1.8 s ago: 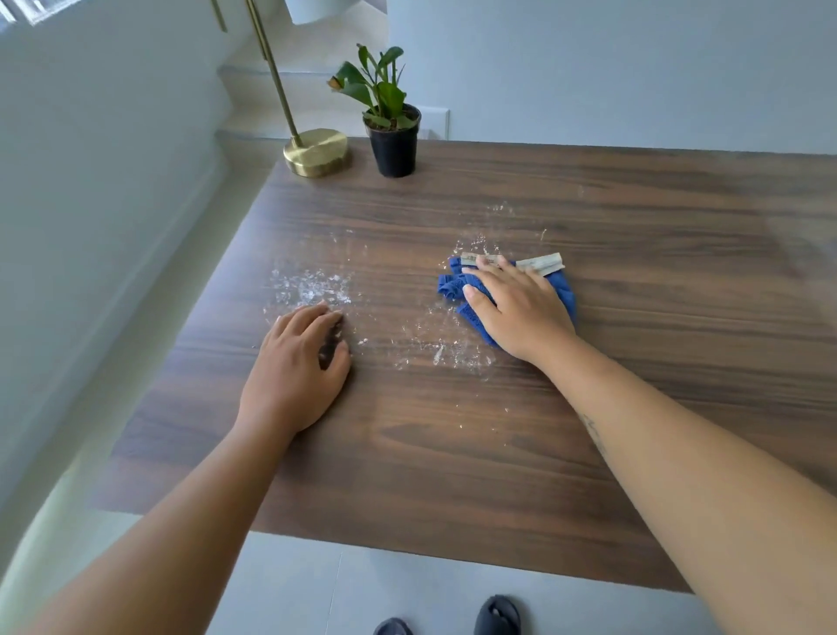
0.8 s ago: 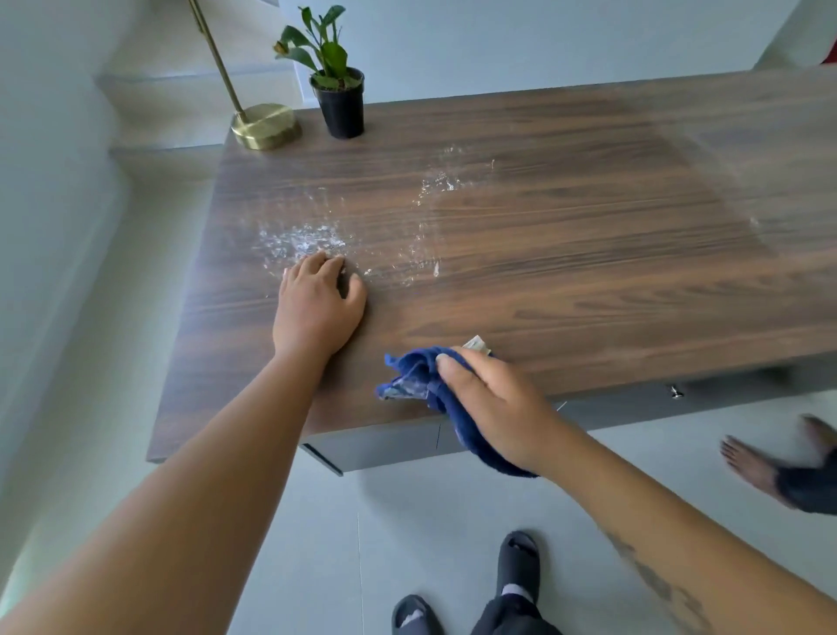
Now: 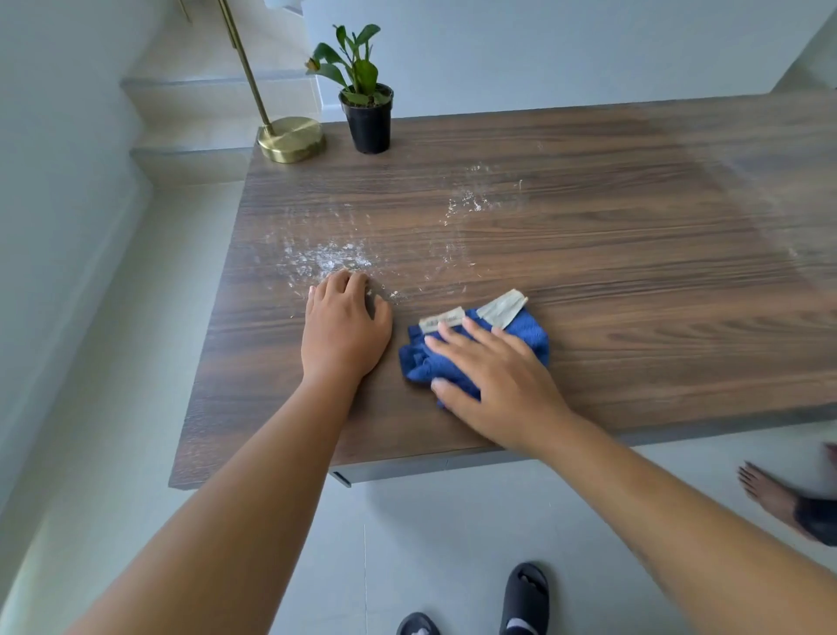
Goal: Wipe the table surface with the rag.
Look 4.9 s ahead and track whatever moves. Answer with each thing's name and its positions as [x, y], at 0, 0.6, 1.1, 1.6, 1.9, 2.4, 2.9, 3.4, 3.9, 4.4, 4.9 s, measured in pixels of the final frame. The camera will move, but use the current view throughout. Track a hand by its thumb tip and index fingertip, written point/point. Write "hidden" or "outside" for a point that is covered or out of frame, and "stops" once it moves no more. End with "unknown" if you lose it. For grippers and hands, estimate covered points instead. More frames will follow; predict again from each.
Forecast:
blue rag: [471, 346] [506, 269] [454, 420] [489, 275] [457, 344] [512, 293] [510, 224] [522, 192] [490, 118] [477, 133] [506, 235]
left hand: [375, 297]/[367, 286] [377, 297]/[365, 285] [377, 297]/[366, 284] [378, 298]/[367, 286] [376, 299]/[365, 287] [377, 298]/[367, 285] [409, 282]/[388, 258] [421, 196]/[399, 175] [416, 186]/[394, 173] stops
right hand: [436, 381]/[427, 339] [482, 271]/[474, 250] [442, 416]/[429, 423] [458, 284]/[453, 273] [421, 388]/[419, 366] [494, 318]/[496, 291] [499, 239]/[497, 226] [528, 192]/[524, 182] [497, 115]/[504, 116] [481, 119]/[489, 130] [514, 229]/[519, 238]

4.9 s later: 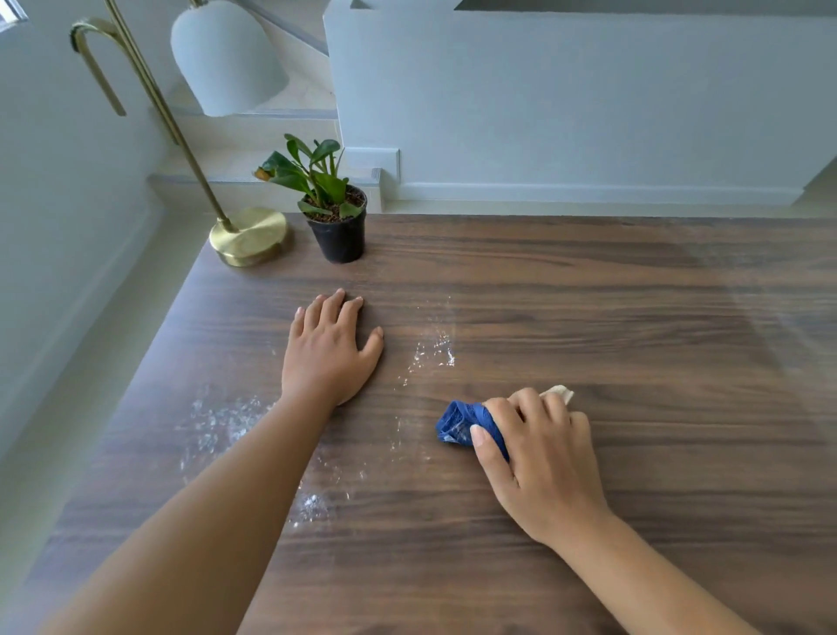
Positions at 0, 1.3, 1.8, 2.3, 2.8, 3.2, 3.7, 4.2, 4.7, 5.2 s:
blue rag: [476, 424] [415, 264] [423, 458] [423, 364] [415, 218] [415, 260] [446, 356] [429, 297] [421, 314] [406, 205]
left hand: [378, 329]/[357, 299] [376, 327]/[357, 301] [360, 325]/[356, 298] stops
right hand: [485, 425]/[496, 424] [425, 265]/[435, 261] [417, 490]/[417, 459] [428, 358]/[442, 361] [418, 209]/[430, 210] [411, 271]/[423, 265] [444, 348]/[457, 297] [436, 318]/[443, 290] [421, 325]/[439, 309] [404, 210]/[415, 201]

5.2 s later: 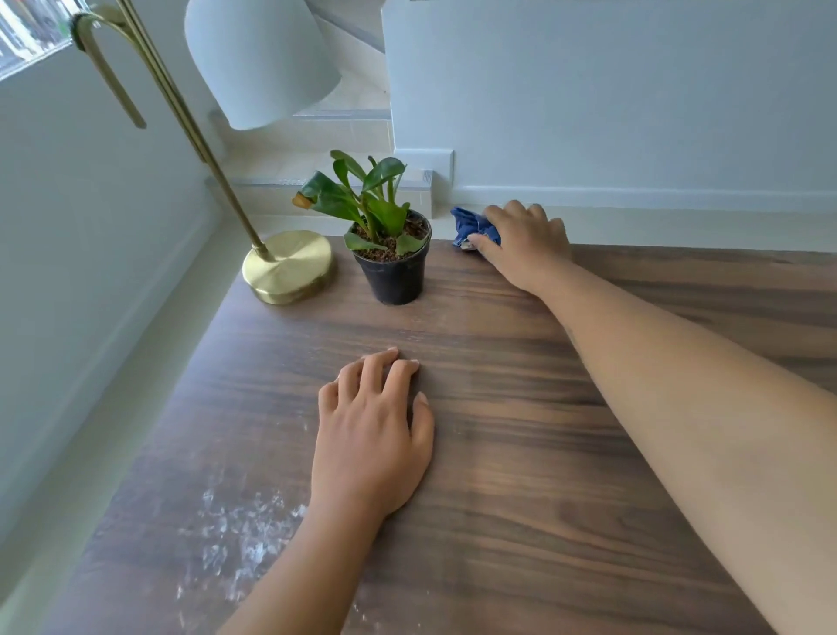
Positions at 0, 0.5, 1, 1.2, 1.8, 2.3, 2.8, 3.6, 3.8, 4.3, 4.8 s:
blue rag: [476, 229] [479, 384] [479, 625] outside outside outside [417, 509] [436, 383] [423, 491] outside outside
left hand: [419, 395]/[415, 370] [416, 393]/[414, 373] [427, 490]/[441, 460] outside/[495, 540] outside outside [452, 521]/[402, 486] [470, 386]/[431, 370] [462, 512]/[414, 473] outside outside
right hand: [475, 236]/[488, 223] [474, 400]/[490, 379] outside/[491, 532] outside/[604, 519] [576, 609]/[576, 522] [523, 555]/[533, 500] [544, 527]/[565, 482] [543, 528]/[563, 476] [542, 528]/[561, 478] [541, 536]/[554, 478] [472, 572]/[498, 486]

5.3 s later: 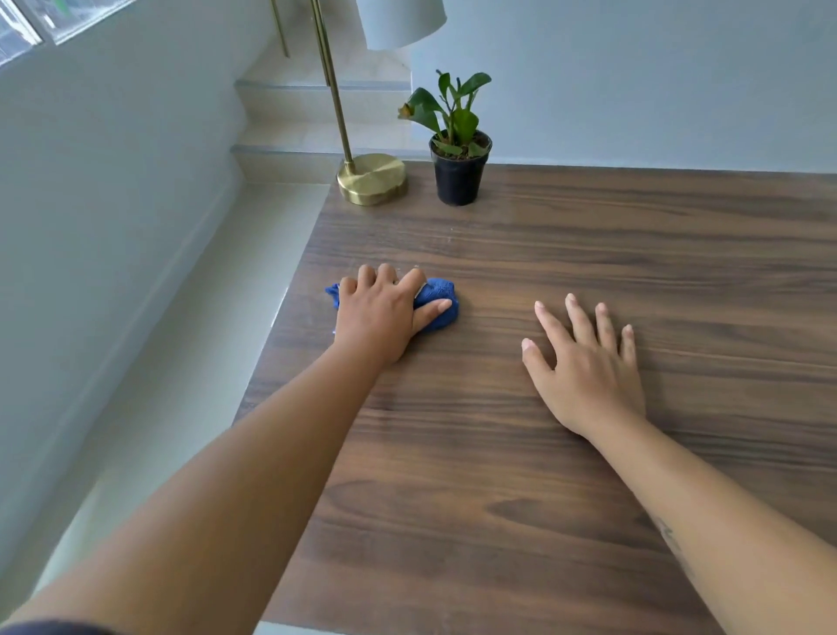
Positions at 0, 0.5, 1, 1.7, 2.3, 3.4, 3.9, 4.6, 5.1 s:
blue rag: [418, 301] [432, 256] [413, 402] [304, 453] [375, 249] [334, 543] [376, 360] [451, 240] [327, 246]
left hand: [442, 301]/[411, 292] [455, 257]/[426, 247] [441, 417]/[401, 394] [332, 463]/[298, 440] [398, 251]/[374, 241] [364, 565]/[323, 531] [398, 365]/[367, 350] [484, 228]/[462, 228] [344, 234]/[321, 247]
right hand: [529, 343]/[543, 303] [530, 344]/[544, 304] [530, 342]/[541, 306] [465, 360]/[481, 318] [454, 342]/[479, 300] [472, 430]/[487, 370] [486, 331]/[500, 294] [497, 333]/[510, 295] [497, 335]/[510, 299]

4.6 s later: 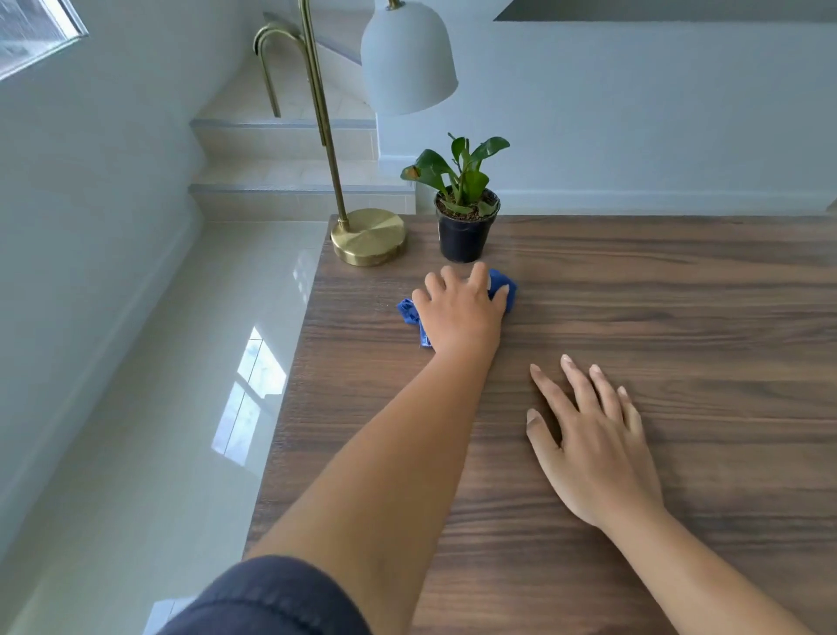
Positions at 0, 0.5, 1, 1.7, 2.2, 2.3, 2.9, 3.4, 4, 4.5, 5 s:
blue rag: [464, 302] [338, 320] [476, 321] [505, 296] [347, 320] [355, 350] [314, 323] [344, 438] [327, 540] outside outside
left hand: [500, 289]/[475, 289] [349, 305]/[322, 319] [482, 314]/[434, 312] [359, 352]/[349, 332] [321, 360]/[328, 340] [313, 360]/[324, 344] [336, 465]/[336, 422] [400, 418]/[377, 348] [364, 478]/[332, 459] outside [393, 548]/[353, 527]
right hand: [537, 413]/[540, 365] [536, 414]/[538, 368] [544, 406]/[543, 372] [502, 289]/[509, 276] [350, 317]/[336, 304] [366, 354]/[351, 341] [324, 308]/[312, 303] [448, 345]/[450, 307] [448, 370]/[451, 334] [466, 456]/[467, 397] [473, 429]/[472, 394]

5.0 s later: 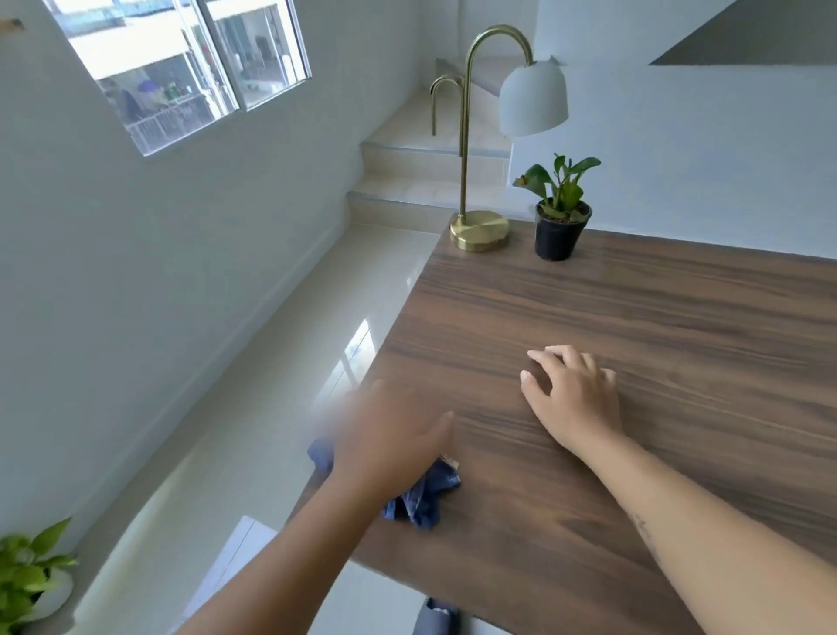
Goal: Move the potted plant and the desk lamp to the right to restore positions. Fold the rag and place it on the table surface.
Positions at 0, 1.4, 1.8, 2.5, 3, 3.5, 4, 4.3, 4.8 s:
blue rag: [405, 487] hidden hidden [420, 448] [420, 448] [420, 448] [368, 467] [373, 454] [415, 352]
small plant in black pot: [561, 215] [569, 220] [646, 259] [823, 339] [785, 332] [777, 330] stops
brass desk lamp with white shade: [480, 230] [486, 232] [516, 260] [589, 318] [571, 321] [553, 315] stops
left hand: [447, 413]/[422, 406] [503, 250]/[484, 226] [538, 282]/[513, 254] [618, 349]/[574, 306] [600, 354]/[556, 306] [455, 370]/[446, 351] [385, 443]/[390, 405] [403, 405]/[392, 395] [404, 327]/[395, 319]
right hand: [524, 373]/[530, 352] [547, 243]/[589, 215] [618, 284]/[669, 252] [775, 371]/outside [739, 362]/[819, 318] [666, 391]/[692, 402] [381, 492]/[419, 423] [435, 428]/[434, 419] [474, 340]/[477, 332]

